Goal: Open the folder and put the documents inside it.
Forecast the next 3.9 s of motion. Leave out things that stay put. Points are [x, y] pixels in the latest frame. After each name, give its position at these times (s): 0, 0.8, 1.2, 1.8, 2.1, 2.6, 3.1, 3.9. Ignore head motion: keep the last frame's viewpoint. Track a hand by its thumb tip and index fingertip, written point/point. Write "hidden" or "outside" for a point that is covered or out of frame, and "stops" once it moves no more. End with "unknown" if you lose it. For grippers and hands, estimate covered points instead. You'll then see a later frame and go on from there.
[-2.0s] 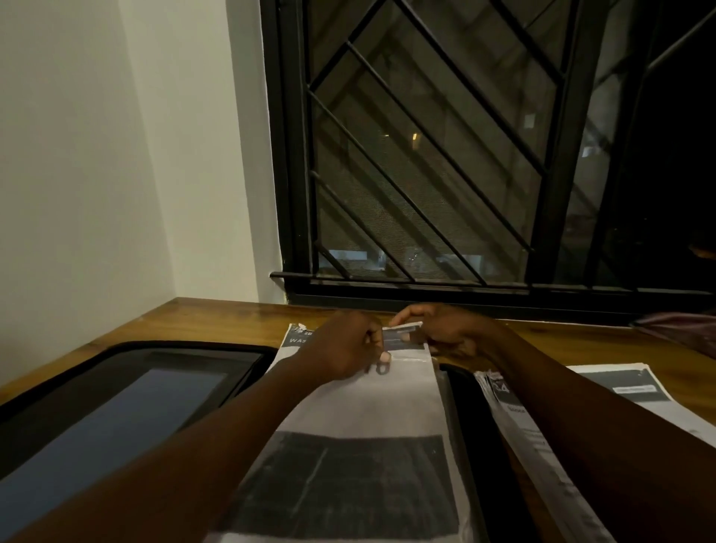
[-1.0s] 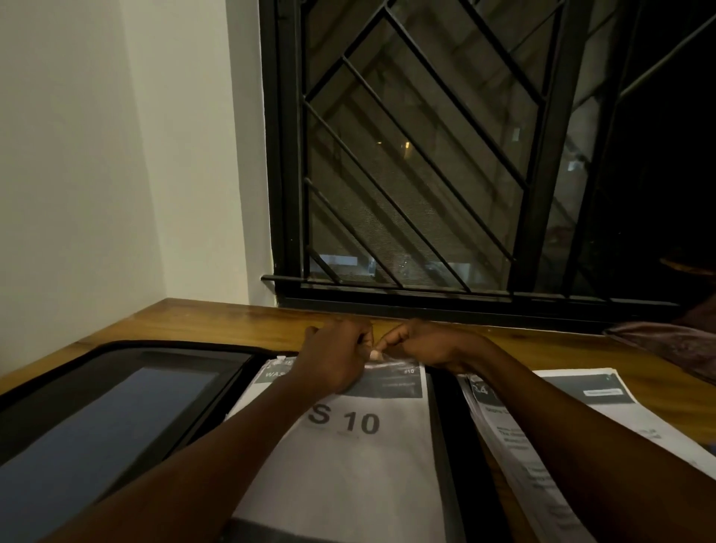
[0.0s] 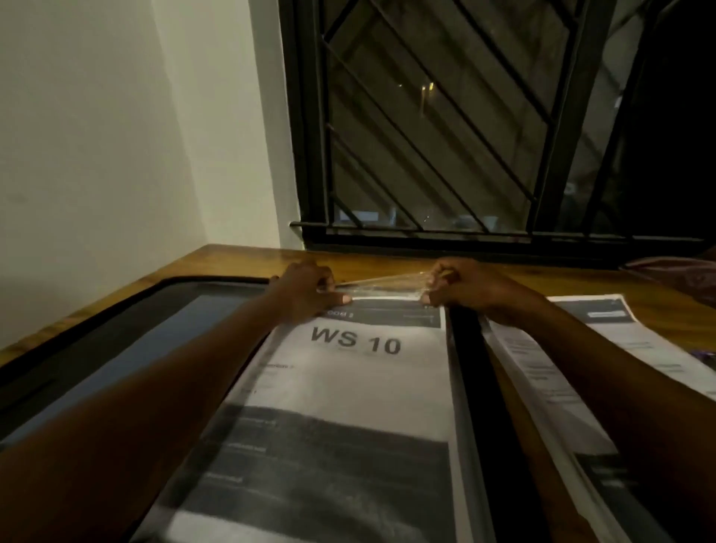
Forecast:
black zip folder with clear sleeves: [218, 386] [220, 393] [199, 413] [221, 394] [248, 390] [256, 406] [244, 374] [244, 374]
WS 10 printed document: [341, 397] [341, 401] [288, 402] outside [84, 404] [125, 416] [147, 350] [147, 350]
document numbered 34 with wide gray bands: [604, 386] [604, 386] [604, 386] [604, 386] [604, 386] [604, 386] [604, 386] [628, 403]
left hand: [353, 298]/[331, 300] [343, 280]/[326, 263] [320, 270]/[302, 265] [44, 299]/[75, 235] [57, 370]/[83, 335] [194, 327]/[195, 302] [280, 302]/[267, 273] [508, 339]/[494, 296]
right hand: [419, 304]/[427, 290] [409, 294]/[406, 300] [381, 318]/[367, 307] [84, 266]/[130, 286] [173, 354]/[209, 322] [183, 344]/[217, 309] [372, 304]/[376, 289] [657, 331]/[663, 305]

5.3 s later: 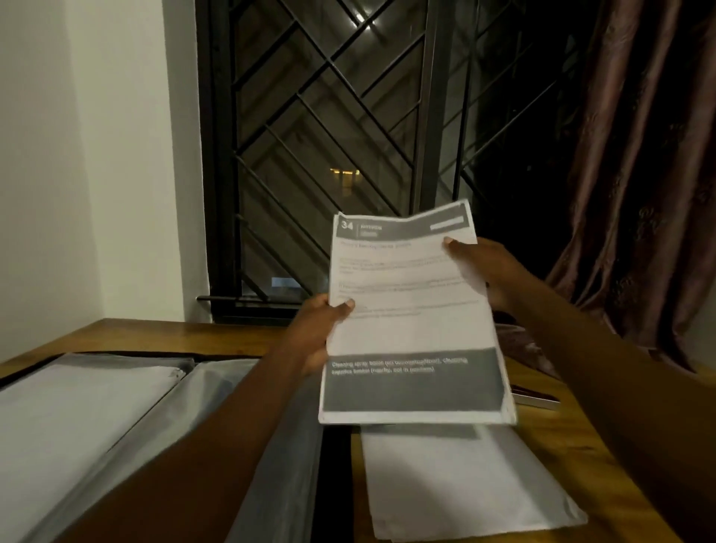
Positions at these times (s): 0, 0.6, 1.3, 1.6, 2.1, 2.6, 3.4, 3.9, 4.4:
black zip folder with clear sleeves: [129, 437] [129, 437] [132, 435] [136, 436] [140, 434] [139, 427] [139, 440] [142, 417] [140, 422]
document numbered 34 with wide gray bands: [411, 313] [346, 317] [351, 320] [356, 320] [335, 262] [292, 277] [277, 316] [271, 349] [271, 357]
left hand: [353, 308]/[357, 301] [251, 368]/[258, 355] [252, 364]/[254, 371] [253, 359]/[263, 356] [274, 369]/[279, 367] [268, 366]/[265, 366] [220, 355]/[220, 360] [300, 365]/[282, 363] [306, 355]/[298, 357]
right hand: [443, 244]/[437, 249] [358, 339]/[362, 337] [359, 345]/[358, 337] [362, 344]/[361, 338] [342, 285]/[350, 273] [304, 303]/[312, 284] [304, 326]/[300, 316] [303, 327]/[301, 329] [315, 345]/[311, 338]

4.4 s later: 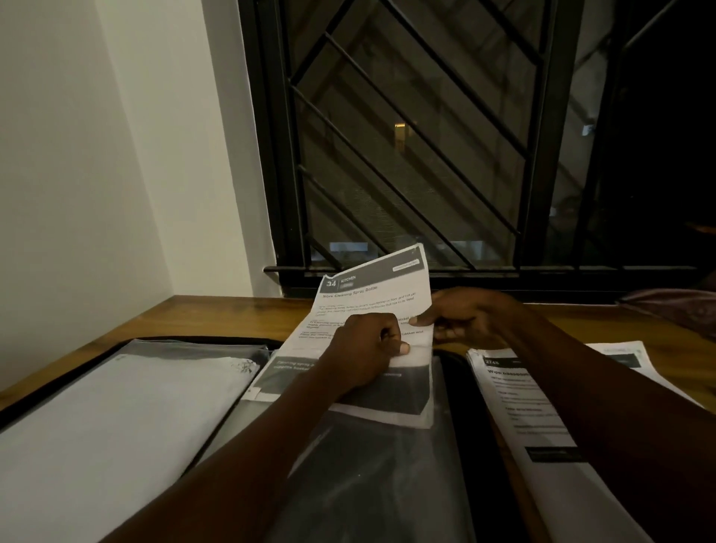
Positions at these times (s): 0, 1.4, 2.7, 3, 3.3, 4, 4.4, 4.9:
black zip folder with clear sleeves: [213, 437] [195, 452] [165, 510] outside outside [154, 537] [166, 529] [175, 487]
document numbered 34 with wide gray bands: [358, 341] [348, 435] [345, 507] [303, 516] outside outside [39, 530] [62, 466]
left hand: [408, 343]/[398, 345] [368, 344]/[365, 346] [368, 345]/[349, 303] [353, 354]/[328, 316] [181, 209]/[248, 285] outside [131, 410]/[133, 366] [179, 405]/[178, 360]
right hand: [415, 327]/[407, 317] [385, 334]/[381, 331] [384, 389]/[378, 373] [358, 412]/[349, 388] [209, 220]/[199, 308] [63, 482]/[138, 411] [70, 462]/[137, 396] [258, 430]/[270, 380]

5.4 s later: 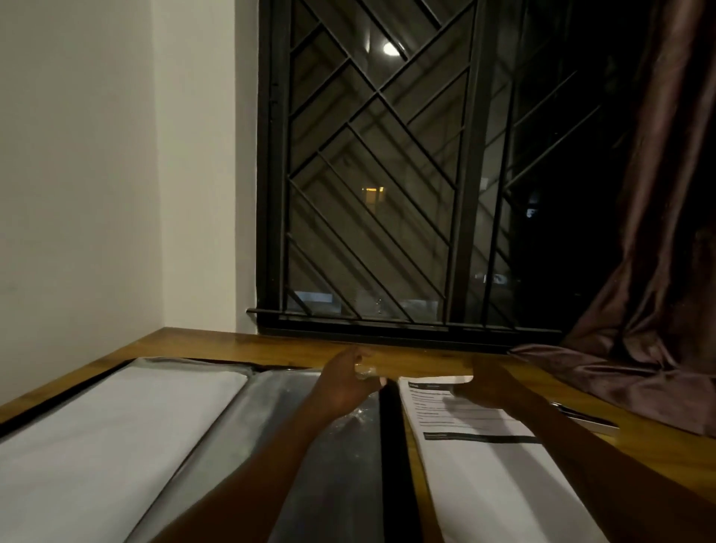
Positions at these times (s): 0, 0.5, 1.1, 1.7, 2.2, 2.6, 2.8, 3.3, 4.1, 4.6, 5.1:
black zip folder with clear sleeves: [190, 448] [190, 448] [190, 448] [190, 448] [190, 448] [190, 448] [211, 434] [210, 431] [217, 425] [214, 433] [204, 440]
document with thin black bands: [487, 442] [488, 446] [488, 452] [485, 335] [433, 341] [394, 343] [378, 350] [390, 340] [342, 291] [344, 316] [335, 333]
left hand: [381, 383]/[373, 358] [421, 425]/[406, 387] [425, 437]/[412, 395] [451, 322]/[445, 310] [390, 317]/[394, 313] [299, 355]/[302, 353] [316, 368]/[318, 358] [327, 378]/[330, 381] [324, 378]/[328, 378] [298, 369]/[297, 371] [282, 364]/[272, 370]
right hand: [453, 389]/[463, 362] [494, 410]/[513, 392] [504, 396]/[508, 394] [522, 306]/[525, 293] [461, 312]/[459, 297] [404, 348]/[405, 350] [398, 359]/[398, 355] [405, 357]/[404, 353] [369, 294]/[378, 286] [372, 310]/[377, 300] [363, 323]/[365, 317]

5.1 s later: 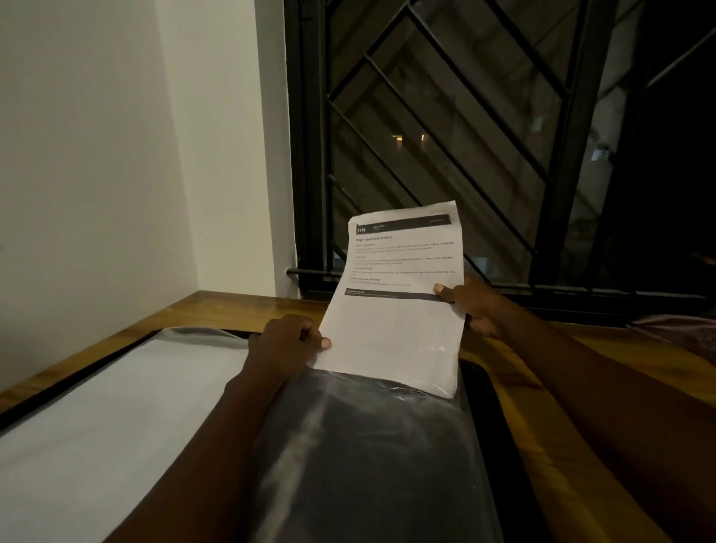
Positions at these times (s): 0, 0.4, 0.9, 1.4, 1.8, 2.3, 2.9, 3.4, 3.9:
black zip folder with clear sleeves: [241, 437] [260, 419] [257, 411] [262, 411] [258, 416] [254, 420] [242, 435] [243, 439] [214, 490]
document with thin black bands: [397, 300] [383, 344] [372, 360] [371, 370] [365, 389] [370, 429] [363, 448] [360, 452] [356, 454]
left hand: [331, 340]/[320, 348] [396, 356]/[379, 350] [401, 343]/[396, 345] [403, 345]/[400, 348] [403, 354]/[399, 353] [400, 343]/[397, 349] [388, 352]/[395, 343] [401, 347]/[397, 346] [361, 386]/[345, 340]
right hand: [433, 288]/[433, 280] [416, 313]/[415, 312] [420, 342]/[406, 325] [425, 331]/[415, 288] [419, 309]/[409, 303] [412, 340]/[405, 339] [401, 342]/[420, 367] [436, 312]/[431, 317] [425, 351]/[438, 353]

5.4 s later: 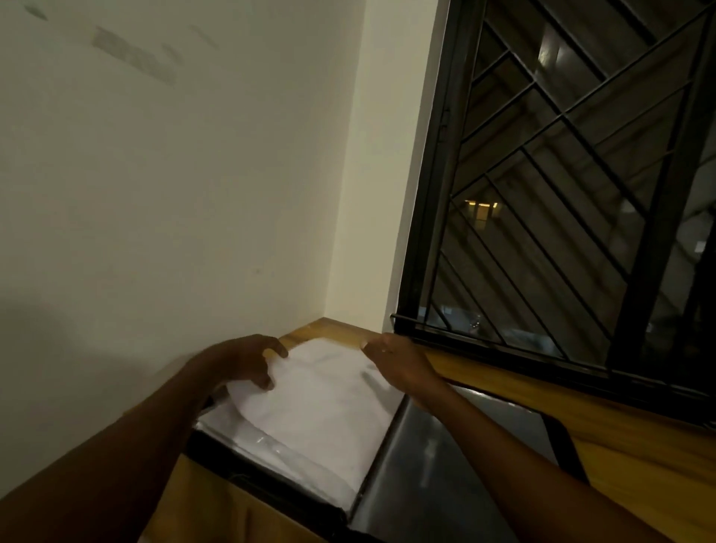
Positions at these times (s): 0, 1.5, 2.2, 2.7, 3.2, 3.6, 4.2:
black zip folder with clear sleeves: [383, 442] [390, 456] [490, 456] [535, 450] [633, 484] [600, 495] [445, 455]
document with thin black bands: [319, 409] [323, 427] [425, 403] [512, 411] hidden hidden hidden
left hand: [267, 390]/[284, 358] [326, 361]/[294, 349] [425, 277]/[393, 292] [568, 220]/[514, 235] [653, 335]/[635, 343] [621, 471]/[592, 448] [531, 430]/[518, 415]
right hand: [360, 342]/[362, 352] [357, 396]/[372, 381] [457, 371]/[447, 385] [524, 286]/[489, 300] [700, 371]/[669, 369] [684, 503]/[658, 487] [527, 428]/[520, 413]

